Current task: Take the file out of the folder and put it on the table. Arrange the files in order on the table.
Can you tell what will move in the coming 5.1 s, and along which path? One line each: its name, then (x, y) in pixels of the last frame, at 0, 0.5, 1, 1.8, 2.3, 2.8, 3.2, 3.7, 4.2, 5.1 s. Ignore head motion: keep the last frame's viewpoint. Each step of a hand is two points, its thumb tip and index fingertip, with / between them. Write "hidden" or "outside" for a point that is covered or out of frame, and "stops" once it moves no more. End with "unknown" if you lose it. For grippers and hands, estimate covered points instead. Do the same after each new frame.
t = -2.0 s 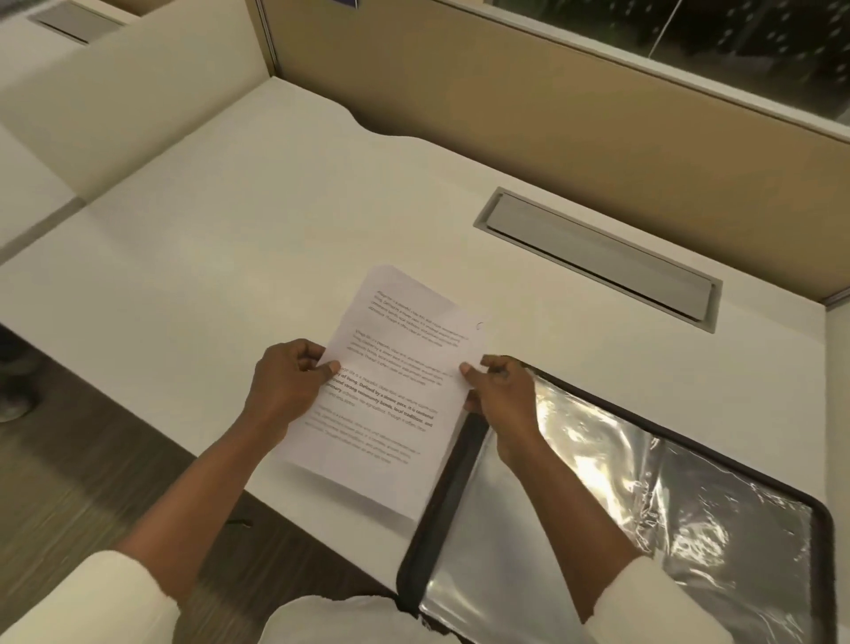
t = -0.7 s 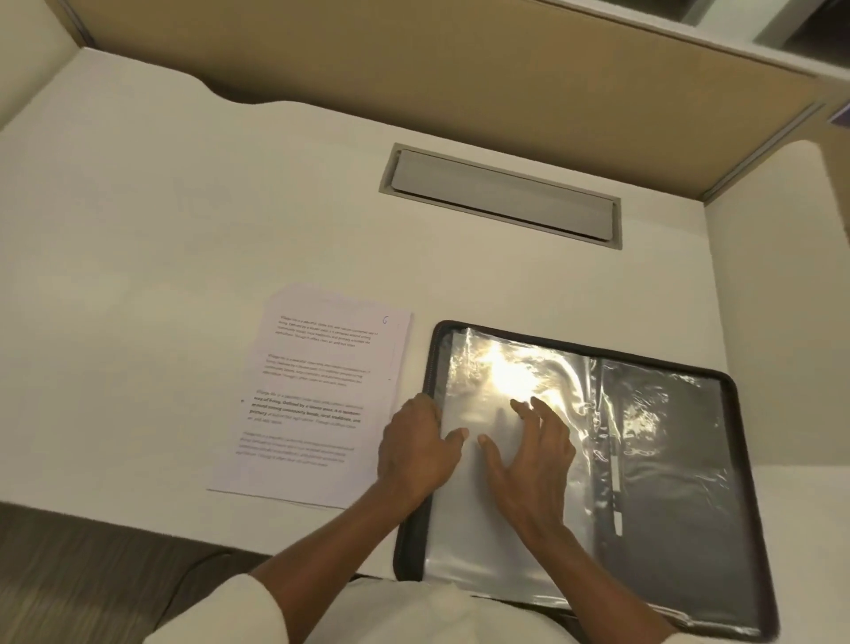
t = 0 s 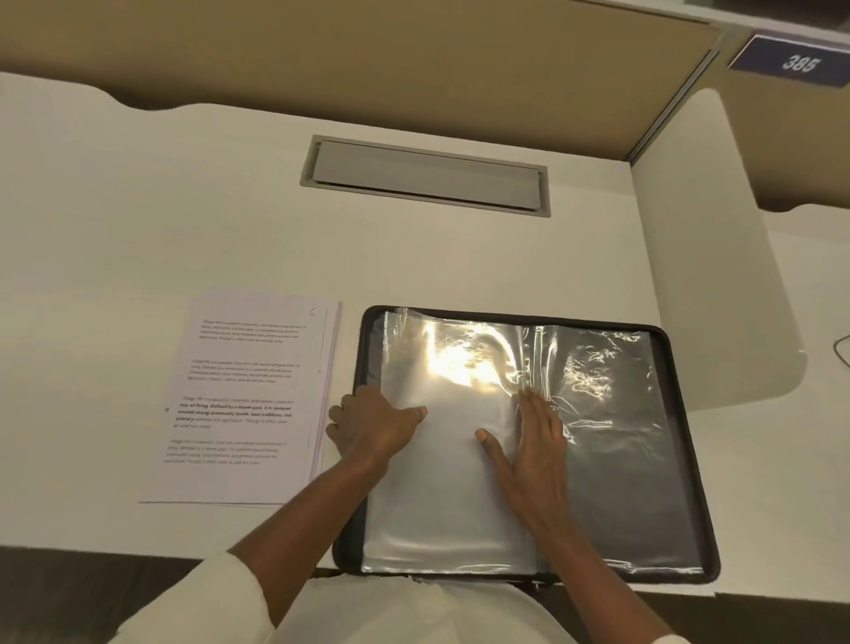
stack of printed papers: (247, 397) (247, 397) (247, 397) (247, 397) (247, 397) (247, 397) (247, 397) (257, 402) (261, 398) (235, 345)
clear plastic folder sleeves: (449, 441) (481, 448) (598, 454) (596, 454) (589, 438) stops
left hand: (427, 407)/(371, 398) (455, 389)/(455, 391) (645, 391)/(632, 385) (579, 473)/(556, 394) (581, 474)/(560, 395) (499, 430)/(482, 399) (321, 426)/(307, 419) (193, 390)/(159, 388) (218, 367)/(180, 381) (153, 335)/(171, 328)
right hand: (485, 428)/(524, 394) (505, 429)/(529, 389) (669, 395)/(614, 389) (647, 450)/(664, 395) (598, 441)/(608, 402) (550, 427)/(571, 402) (397, 438)/(411, 405) (296, 405)/(336, 379) (296, 391)/(325, 377) (261, 363)/(311, 340)

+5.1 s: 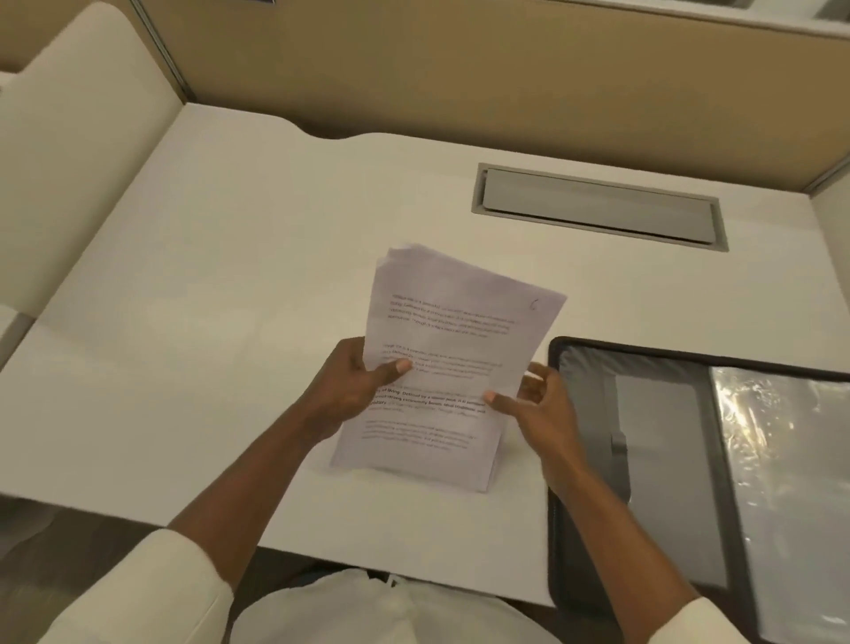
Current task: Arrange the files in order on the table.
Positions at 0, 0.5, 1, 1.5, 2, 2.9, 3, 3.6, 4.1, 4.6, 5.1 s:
stack of printed papers: (445, 369) (409, 322) (408, 331) (416, 384) (419, 422) (415, 420) (416, 422) (417, 421) (407, 419) (416, 421) (417, 422)
left hand: (408, 361)/(415, 353) (359, 320)/(345, 294) (366, 339)/(357, 312) (379, 373)/(372, 353) (392, 414)/(390, 362) (446, 350)/(439, 373) (436, 354)/(426, 383) (416, 371)/(436, 360) (448, 343)/(434, 360) (435, 358)/(423, 374) (416, 347)/(401, 380)
right hand: (485, 392)/(520, 370) (451, 350)/(461, 320) (436, 348)/(451, 316) (458, 376)/(463, 356) (455, 406)/(467, 391) (453, 384)/(458, 378) (457, 384)/(461, 378) (460, 386)/(482, 372) (440, 386)/(445, 364) (461, 379)/(472, 370) (477, 373)/(470, 383)

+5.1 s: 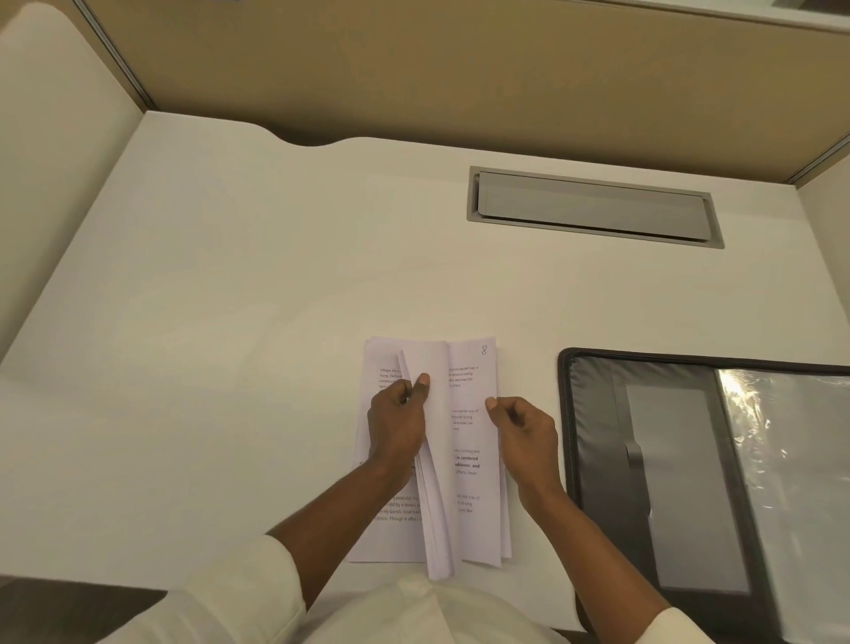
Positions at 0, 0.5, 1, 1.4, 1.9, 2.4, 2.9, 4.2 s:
left hand: (426, 375)/(414, 410) (430, 401)/(434, 386) (448, 392)/(427, 390) (437, 390)/(435, 391) (438, 384)/(442, 405) (426, 383)/(425, 419) (421, 387)/(430, 416) (462, 386)/(461, 393)
right hand: (492, 398)/(485, 408) (483, 409)/(490, 399) (479, 411)/(482, 411) (473, 414)/(483, 409) (463, 410)/(487, 398) (467, 408)/(470, 393) (469, 405)/(464, 412) (483, 410)/(470, 436)

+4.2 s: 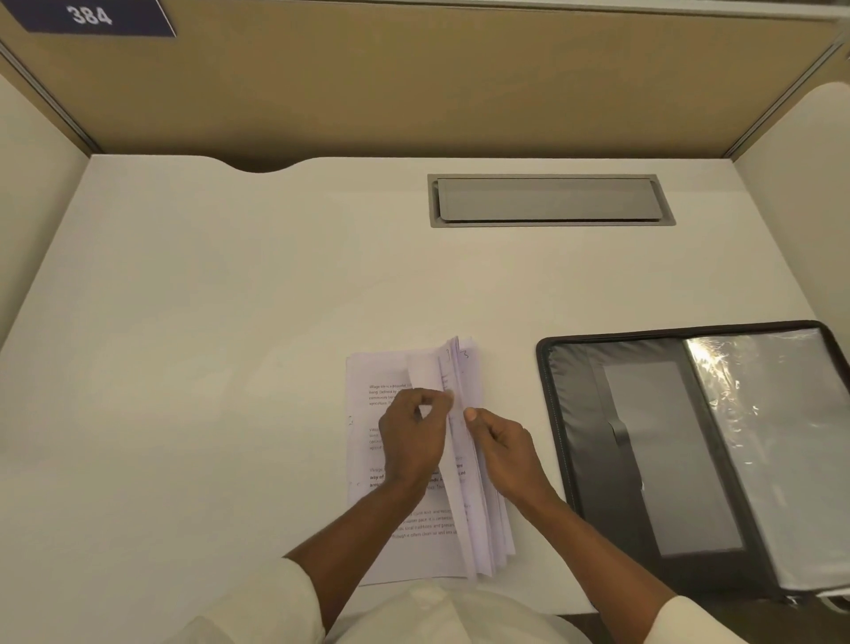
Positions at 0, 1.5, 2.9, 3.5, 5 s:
stack of printed papers: (425, 462) (425, 462) (423, 462) (421, 463) (400, 468)
printed sheet numbered 1: hidden hidden hidden (464, 459) (486, 411)
left hand: (447, 390)/(447, 397) (452, 399)/(452, 402) (458, 395)/(450, 397) (444, 392)/(433, 405) (422, 404)/(419, 408)
right hand: (470, 410)/(461, 438) (482, 417)/(462, 408) (474, 418)/(463, 421) (475, 421)/(472, 420) (533, 365)/(543, 368)

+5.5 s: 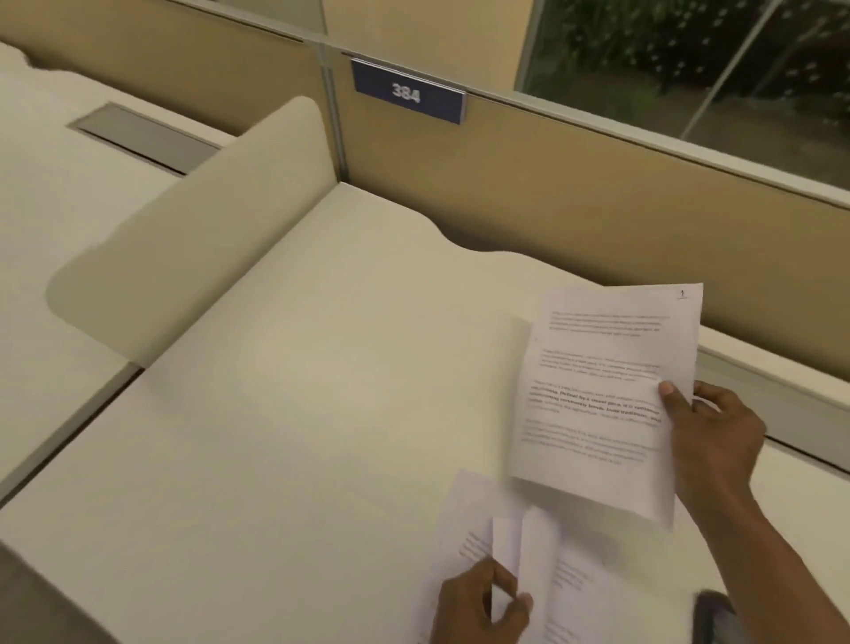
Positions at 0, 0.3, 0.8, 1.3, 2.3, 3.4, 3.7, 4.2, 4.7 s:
stack of printed papers: (521, 578) hidden hidden hidden hidden outside outside stops
printed sheet numbered 1: (604, 392) hidden hidden hidden (347, 245) stops

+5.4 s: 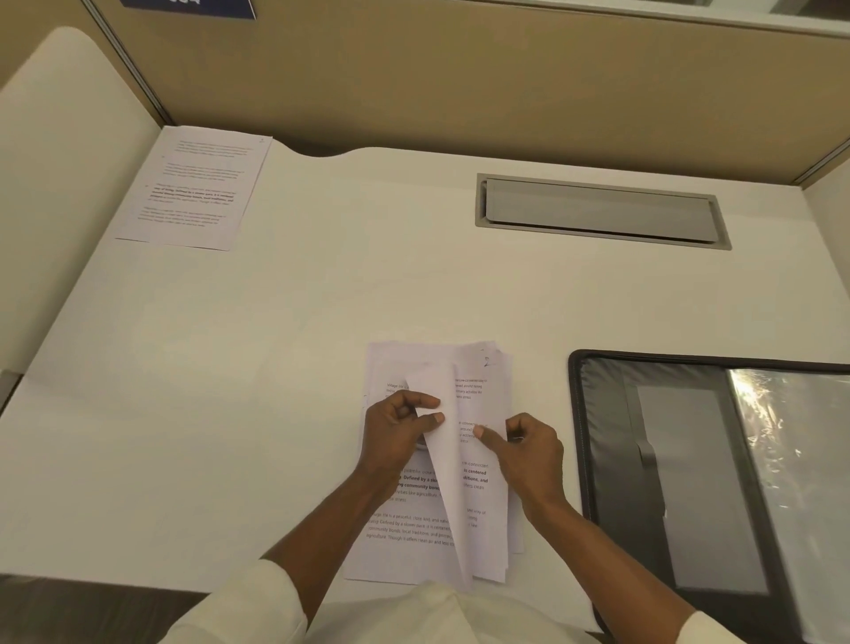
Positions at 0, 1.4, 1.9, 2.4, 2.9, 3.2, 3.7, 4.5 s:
stack of printed papers: (432, 462) (432, 399) (430, 396) (428, 393) (431, 451) (445, 452) (449, 463) (446, 466)
printed sheet numbered 2: (478, 461) (341, 192) (314, 195) (291, 198) (300, 201) stops
left hand: (441, 419)/(435, 407) (430, 410)/(417, 411) unknown
right hand: (477, 424)/(498, 440) (393, 172)/(399, 180) unknown

